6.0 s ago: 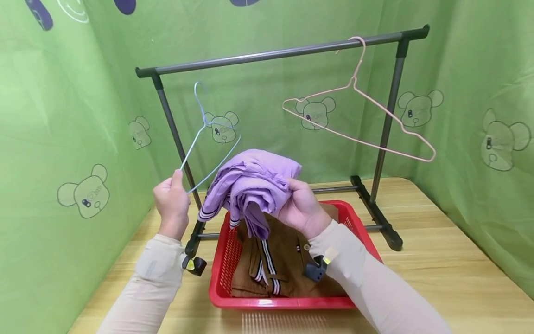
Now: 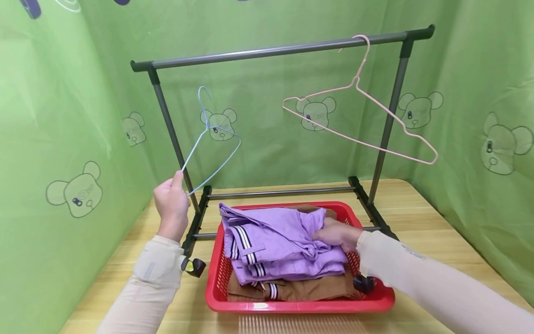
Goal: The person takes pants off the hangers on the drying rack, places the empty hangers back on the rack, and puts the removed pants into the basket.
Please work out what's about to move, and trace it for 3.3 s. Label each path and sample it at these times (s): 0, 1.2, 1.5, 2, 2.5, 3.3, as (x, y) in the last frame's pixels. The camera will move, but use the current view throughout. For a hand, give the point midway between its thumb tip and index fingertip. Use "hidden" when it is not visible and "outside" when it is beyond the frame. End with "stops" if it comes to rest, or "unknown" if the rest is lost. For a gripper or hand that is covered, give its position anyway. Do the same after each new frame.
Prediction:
light blue wire hanger: (209, 144) (205, 134) (205, 131) (205, 127) (203, 122) (207, 113)
left hand: (195, 180) (191, 180) (191, 179) (189, 175) (186, 170) (192, 158)
right hand: (324, 236) (325, 239) (328, 237) (327, 236) (328, 230) (339, 226)

